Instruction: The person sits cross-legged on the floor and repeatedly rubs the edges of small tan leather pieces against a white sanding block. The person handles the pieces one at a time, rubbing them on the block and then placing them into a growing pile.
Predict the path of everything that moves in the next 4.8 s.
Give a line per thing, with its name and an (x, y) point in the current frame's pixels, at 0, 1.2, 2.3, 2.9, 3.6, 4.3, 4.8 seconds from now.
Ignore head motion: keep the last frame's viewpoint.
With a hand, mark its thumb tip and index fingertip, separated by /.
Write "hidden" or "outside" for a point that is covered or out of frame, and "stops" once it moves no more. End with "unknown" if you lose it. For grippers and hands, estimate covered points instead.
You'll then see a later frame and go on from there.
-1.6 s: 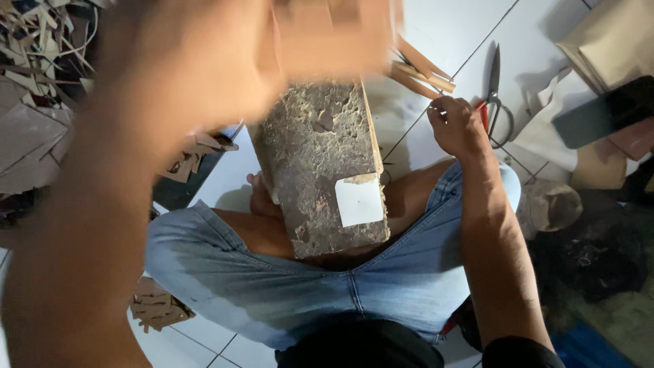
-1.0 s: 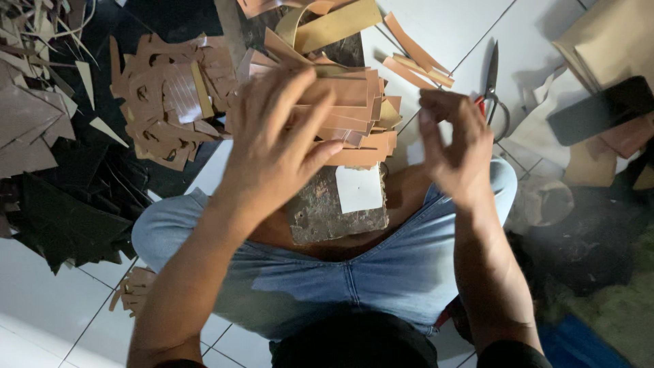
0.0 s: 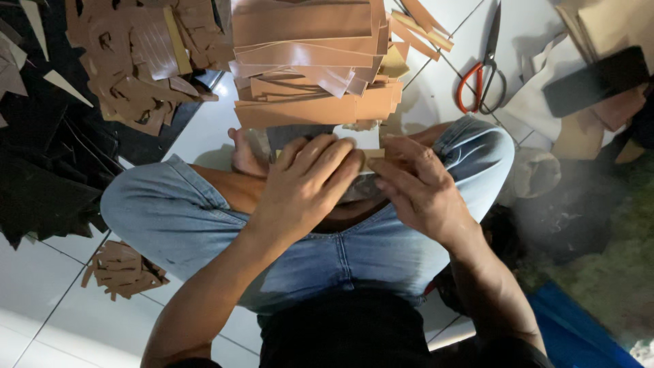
tan leather strip: (332, 156) (324, 163) (331, 169) (361, 166) (370, 173) (386, 165) (399, 151)
left hand: (344, 178)/(355, 158) (361, 173)/(363, 147) (362, 185)/(362, 161) (359, 186)/(369, 159) (349, 191)/(368, 165) (356, 192)/(375, 166) (374, 186)/(385, 162)
right hand: (384, 181)/(377, 164) (383, 163)/(382, 143) (392, 172)/(380, 157) (394, 150)/(390, 150) (391, 141)/(387, 152) (399, 133)/(397, 142) (423, 115)/(420, 125)

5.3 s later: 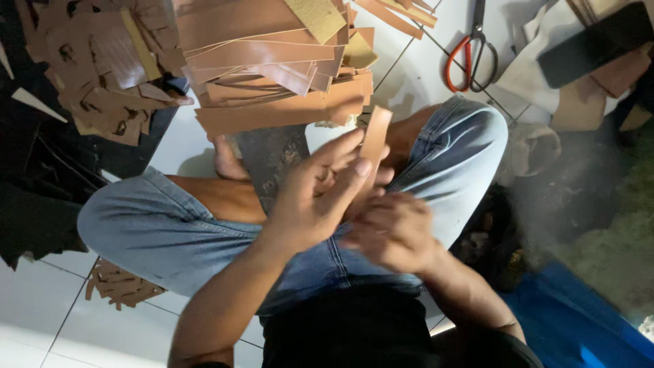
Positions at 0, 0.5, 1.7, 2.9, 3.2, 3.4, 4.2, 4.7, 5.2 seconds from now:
tan leather strip: (371, 148) (311, 162) (300, 164) (350, 160) (356, 159) (362, 154) (372, 143) (380, 133) (413, 13)
tan leather strip: hidden hidden hidden hidden hidden hidden (267, 140) (267, 140) (275, 124)
left hand: (362, 165)/(373, 141) (322, 184)/(336, 153) (336, 180)/(341, 155) (335, 189)/(348, 164) (336, 190)/(351, 164) (336, 189)/(355, 161) (342, 187)/(358, 160) (354, 184)/(363, 159) (298, 142)/(282, 111)
right hand: (356, 234)/(368, 224) (394, 235)/(391, 220) (378, 165)/(360, 147) (371, 137)/(369, 146) (376, 134)/(374, 143) (378, 131)/(379, 138) (386, 111)/(385, 120) (401, 95)/(401, 105) (452, 37)/(459, 24)

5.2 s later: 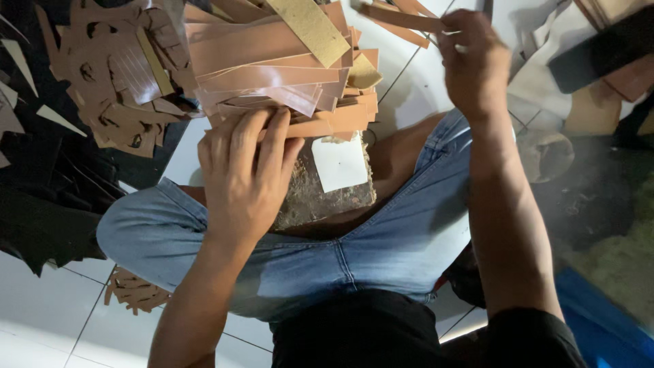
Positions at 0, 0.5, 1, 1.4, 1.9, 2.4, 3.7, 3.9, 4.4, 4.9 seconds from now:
tan leather strip: (404, 19) (373, 25) hidden hidden hidden hidden hidden hidden hidden hidden
tan leather strip: (276, 131) (305, 174) (301, 173) (305, 173) (333, 172) (350, 168) (375, 147) (392, 139) (361, 164) (310, 170)
thin metal hand tool: (448, 34) hidden hidden hidden hidden (371, 132) hidden hidden hidden hidden
left hand: (299, 147)/(281, 118) (310, 190)/(312, 172) (329, 181)/(332, 156) (330, 183)/(334, 163) (332, 188)/(337, 165) (336, 186)/(345, 164) (346, 189)/(359, 159) (354, 186)/(366, 155) (350, 190)/(362, 157) (336, 187)/(336, 154)
right hand: (445, 40)/(451, 27) (411, 122)/(410, 112) (361, 170)/(352, 150) (370, 177)/(356, 156) (381, 162)/(367, 144) (368, 140)/(371, 147) (392, 105)/(396, 114) (431, 97)/(427, 100) (340, 254)/(355, 235) (362, 170)/(356, 147)

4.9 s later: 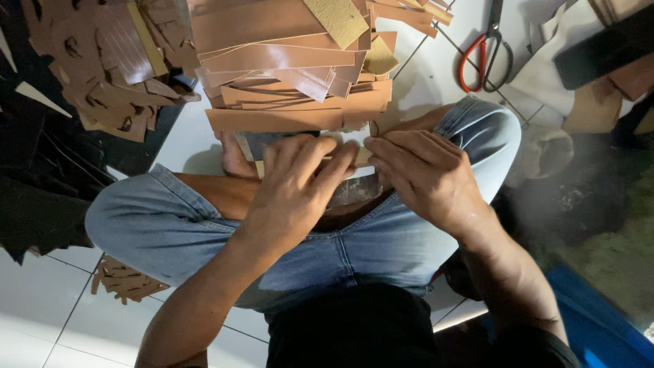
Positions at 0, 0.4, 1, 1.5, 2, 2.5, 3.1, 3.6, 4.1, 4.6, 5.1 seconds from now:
tan leather strip: (322, 162) (325, 163) (358, 162) (370, 162) (378, 158) (381, 153) (382, 146) (452, 66) (387, 17) hidden hidden
tan leather strip: hidden hidden (289, 125) (289, 125) (289, 125) (289, 125) (289, 125) (289, 125) (300, 149) (323, 163) (316, 172)
thin metal hand tool: hidden hidden (382, 127) hidden hidden hidden hidden hidden (440, 37) hidden hidden
left hand: (349, 180)/(352, 145) (341, 181)/(352, 157) (355, 184)/(369, 152) (349, 188)/(363, 160) (349, 189)/(367, 160) (353, 186)/(373, 156) (362, 187)/(378, 157) (337, 164)/(343, 138) (302, 162)/(298, 155) (351, 181)/(348, 151) (348, 186)/(351, 164)
right hand: (377, 164)/(374, 140) (385, 170)/(371, 152) (383, 139)/(383, 142) (385, 135)/(385, 143) (391, 128)/(392, 135) (391, 119)/(394, 124) (391, 104)/(394, 111) (483, 46)/(479, 54) (447, 52)/(451, 43) (374, 164)/(369, 140) (383, 171)/(370, 156)

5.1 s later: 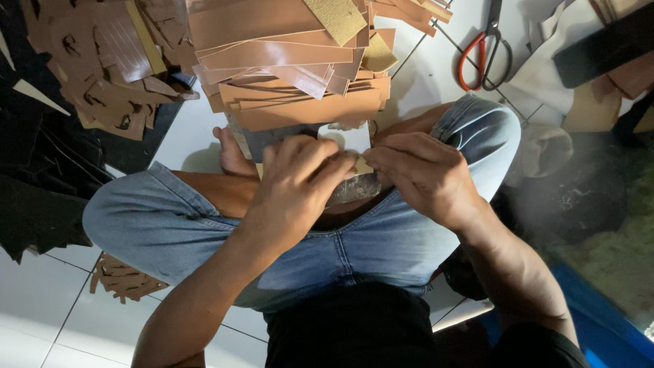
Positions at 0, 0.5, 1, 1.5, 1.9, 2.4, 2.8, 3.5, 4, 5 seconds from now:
tan leather strip: (317, 167) (346, 164) (356, 168) (370, 164) (378, 159) (382, 151) (390, 138) (365, 169) (335, 163) (368, 156)
left hand: (349, 181)/(352, 158) (346, 182)/(357, 158) (342, 189)/(358, 165) (348, 191)/(361, 169) (348, 190)/(367, 164) (354, 187)/(371, 162) (357, 187)/(378, 157) (354, 196)/(367, 149) (338, 181)/(352, 153) (354, 183)/(369, 152)
right hand: (384, 165)/(372, 151) (394, 153)/(385, 144) (399, 131)/(394, 142) (384, 144)/(383, 151) (389, 132)/(387, 139) (388, 120)/(390, 125) (399, 102)/(398, 111) (363, 218)/(372, 203) (379, 170)/(374, 146) (381, 135)/(381, 142)

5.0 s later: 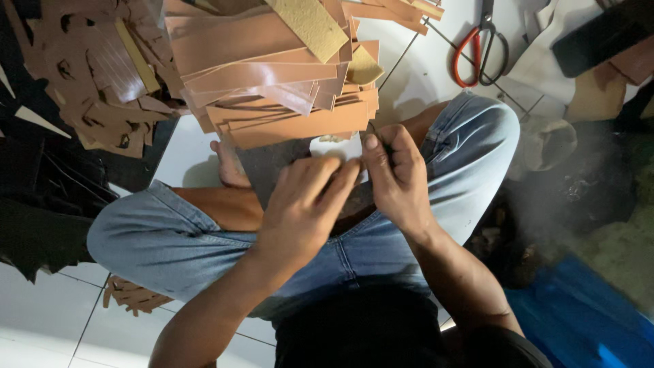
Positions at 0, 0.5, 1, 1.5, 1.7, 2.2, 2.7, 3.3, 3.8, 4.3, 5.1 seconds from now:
tan leather strip with yellow backing: (309, 25) (309, 25) (309, 25) (309, 25) (309, 25) (309, 25) (313, 26) (317, 170) (327, 173) (333, 176) (352, 177)
tan leather strip: (349, 171) (359, 164) (364, 155) (370, 148) (370, 144) (428, 83) (373, 9) hidden hidden hidden hidden
thin metal hand tool: (373, 129) hidden hidden hidden hidden (445, 41) (441, 25) hidden hidden hidden hidden
left hand: (342, 194)/(354, 163) (339, 197)/(349, 171) (339, 195)/(358, 162) (341, 194)/(359, 163) (349, 191)/(362, 165) (344, 185)/(355, 159) (230, 19)/outside (320, 191)/(324, 165) (321, 192)/(336, 164) (332, 196)/(337, 170) (333, 201)/(343, 174)
right hand: (369, 140)/(371, 147) (371, 140)/(372, 149) (377, 126)/(377, 130) (377, 112)/(379, 114) (377, 107)/(378, 108) (481, 47)/(472, 52) (427, 71)/(436, 53) (364, 169)/(359, 148) (365, 179)/(357, 159) (387, 176)/(369, 164) (373, 134)/(373, 143)

